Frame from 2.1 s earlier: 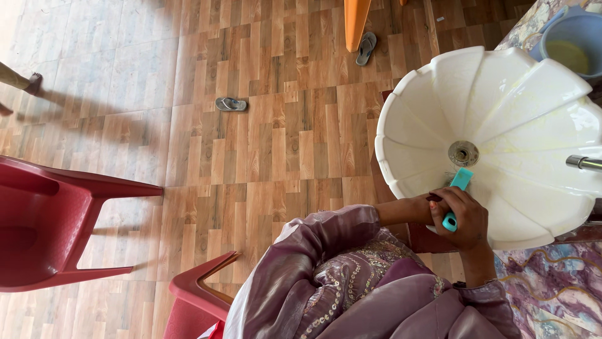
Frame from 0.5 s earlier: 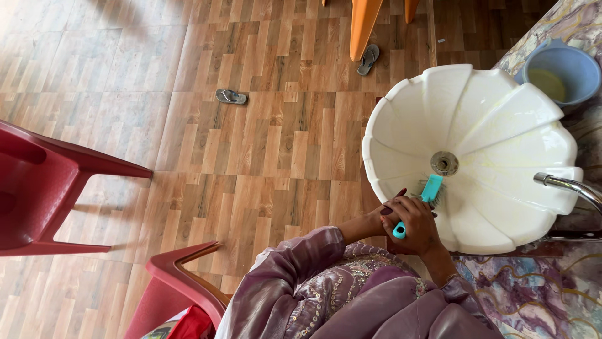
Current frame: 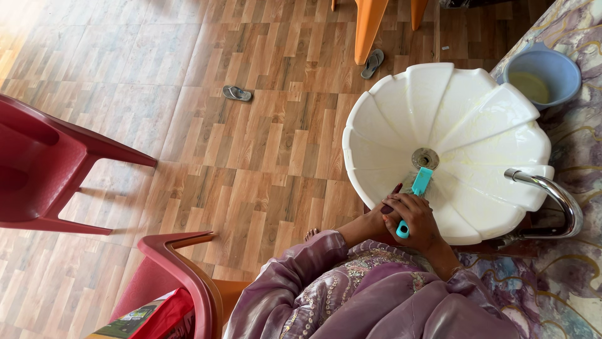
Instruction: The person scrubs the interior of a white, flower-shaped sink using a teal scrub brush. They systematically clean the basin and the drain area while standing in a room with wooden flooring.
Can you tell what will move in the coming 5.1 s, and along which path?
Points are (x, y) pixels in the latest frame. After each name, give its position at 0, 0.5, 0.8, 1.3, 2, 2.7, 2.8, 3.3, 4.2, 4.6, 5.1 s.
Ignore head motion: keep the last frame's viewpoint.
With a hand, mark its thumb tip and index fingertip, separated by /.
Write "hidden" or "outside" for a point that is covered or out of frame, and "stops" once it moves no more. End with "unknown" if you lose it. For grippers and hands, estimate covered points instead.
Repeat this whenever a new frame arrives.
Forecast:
teal scrub brush: (414, 200) (442, 184) (408, 210) (453, 227) (463, 202) (417, 183) (404, 197) (396, 193) (401, 171) (405, 175) (389, 177)
left hand: (413, 232)/(430, 213) (417, 189)/(427, 174) (404, 176)/(405, 158) (402, 176)/(402, 164) (402, 176)/(402, 164) (399, 173)/(399, 165) (399, 171)/(398, 164) (397, 171)/(397, 165) (395, 164)/(394, 152) (394, 164)/(397, 155) (389, 161)/(392, 152)
right hand: (385, 218)/(386, 199) (438, 191)/(436, 181) (418, 226)/(418, 213) (459, 235)/(462, 230) (454, 201)/(458, 204) (404, 197)/(409, 194) (397, 207)/(399, 203) (395, 198)/(392, 194) (394, 186)/(395, 182) (409, 189)/(404, 185) (380, 190)/(382, 185)

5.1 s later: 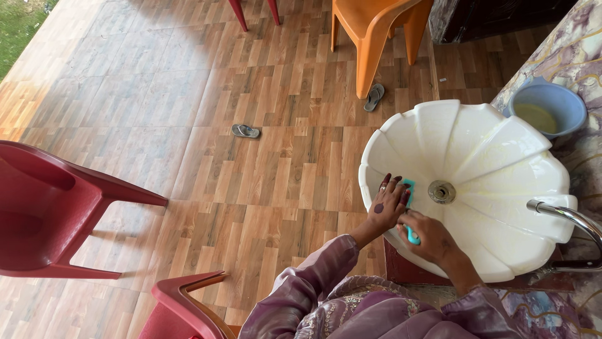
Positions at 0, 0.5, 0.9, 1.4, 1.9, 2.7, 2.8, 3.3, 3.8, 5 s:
teal scrub brush: (409, 211) (458, 206) (463, 208) (442, 218) (422, 224) (417, 210) (439, 191) (413, 214) (430, 160) (410, 149)
left hand: (407, 194)/(409, 185) (412, 198)/(410, 190) (412, 198)/(410, 191) (413, 198)/(412, 191) (413, 197)/(412, 189) (412, 195)/(411, 186) (411, 195)/(410, 186) (400, 184)/(405, 173) (386, 172)/(382, 153) (385, 174)/(382, 156)
right hand: (402, 224)/(403, 219) (451, 226)/(449, 219) (451, 226)/(451, 221) (434, 226)/(436, 223) (419, 245)/(422, 241) (411, 226)/(415, 220) (421, 213)/(426, 207) (415, 235)/(417, 232) (402, 194)/(413, 190) (401, 183)/(407, 180)

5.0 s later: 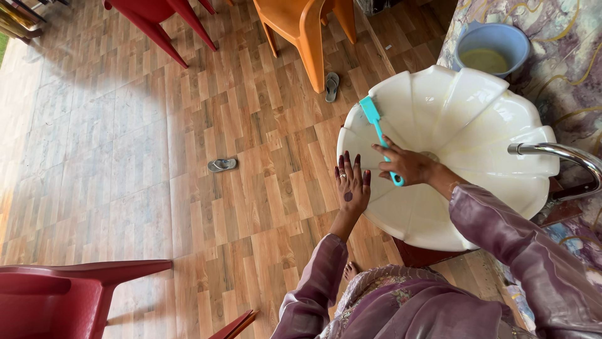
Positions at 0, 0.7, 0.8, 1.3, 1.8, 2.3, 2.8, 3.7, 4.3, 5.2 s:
teal scrub brush: (381, 138) (396, 153) (407, 130) (407, 154) (394, 208) (430, 190) (451, 203) (442, 205) (442, 192) (425, 221)
left hand: (367, 171)/(357, 154) (368, 167)/(358, 151) (368, 167)/(359, 153) (369, 168)/(361, 154) (368, 168)/(361, 154) (367, 167)/(361, 154) (371, 170)/(363, 158) (406, 187)/(402, 179) (402, 181)/(398, 179) (407, 182)/(400, 176)
right hand: (385, 174)/(389, 169) (403, 180)/(398, 168) (420, 151)/(414, 136) (401, 181)/(402, 179) (394, 231)/(405, 224) (396, 203)/(413, 204) (416, 223)/(425, 222) (436, 225)/(439, 223) (437, 215)/(439, 209) (422, 238)/(419, 227)

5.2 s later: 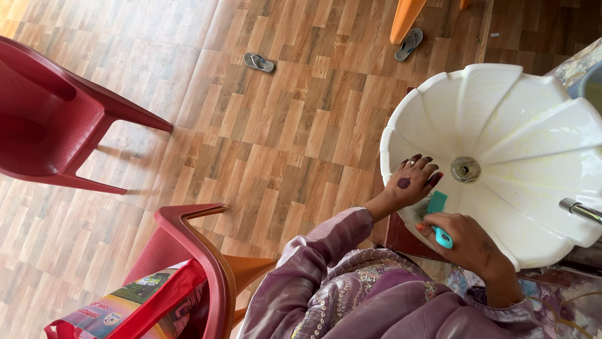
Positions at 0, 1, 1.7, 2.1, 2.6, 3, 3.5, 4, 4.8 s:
teal scrub brush: (438, 219) (479, 173) (462, 208) (457, 202) (486, 184) (489, 197) (474, 217) (486, 193) (474, 179)
left hand: (439, 178)/(434, 169) (431, 173)/(427, 166) (429, 180)/(428, 164) (430, 180)/(429, 163) (428, 179)/(428, 164) (429, 183)/(430, 167) (429, 184)/(430, 168) (432, 180)/(429, 167) (434, 191)/(442, 159)
right hand: (426, 232)/(429, 221) (450, 185)/(457, 187) (447, 222)/(454, 223) (451, 221)/(454, 217) (465, 209)/(462, 203) (482, 212)/(471, 211) (491, 226)/(485, 224) (470, 210)/(472, 204) (458, 200)/(451, 199)

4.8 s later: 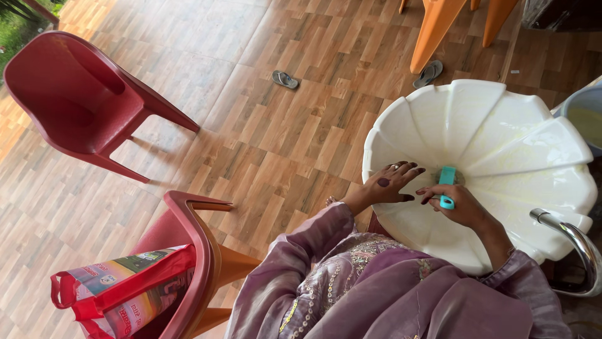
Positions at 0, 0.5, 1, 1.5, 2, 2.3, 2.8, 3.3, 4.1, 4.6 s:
teal scrub brush: (447, 187) (438, 205) (428, 212) (440, 211) (443, 207) (446, 184) (436, 166) (427, 163) (474, 160) (505, 146)
left hand: (411, 199)/(420, 167) (430, 212)/(436, 204) (435, 230)/(451, 213) (437, 226)/(439, 221) (455, 228)/(459, 223) (449, 209)/(453, 207) (435, 201)/(437, 197) (418, 194)/(422, 186) (412, 185)/(436, 167) (401, 148)/(403, 129)
right hand: (430, 206)/(425, 206) (443, 228)/(444, 211) (423, 229)/(428, 220) (430, 210)/(427, 203) (441, 204)/(432, 191) (434, 184)/(426, 173) (428, 186)/(426, 168) (413, 184)/(412, 163) (474, 158)/(472, 160) (499, 146)/(506, 147)

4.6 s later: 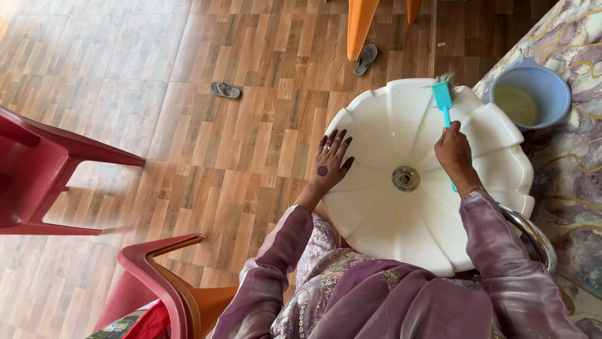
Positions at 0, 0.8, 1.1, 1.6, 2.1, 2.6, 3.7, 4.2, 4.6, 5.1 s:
teal scrub brush: (448, 131) (381, 140) (391, 142) (386, 142) (400, 130) (408, 172) (366, 216) (398, 208) (398, 191) (445, 208)
left hand: (352, 158)/(349, 138) (352, 158)/(351, 146) (353, 158)/(353, 149) (351, 157)/(352, 148) (352, 157)/(349, 152) (329, 149)/(323, 130) (345, 144)/(353, 120) (347, 149)/(356, 127) (371, 132)/(387, 117) (365, 141)/(390, 136)
right hand: (442, 132)/(449, 132) (380, 145)/(384, 146) (390, 145)/(395, 146) (386, 147)/(392, 148) (401, 136)/(407, 140) (402, 174)/(402, 177) (362, 214)/(371, 235) (386, 199)/(397, 212) (383, 189)/(388, 197) (445, 199)/(433, 208)

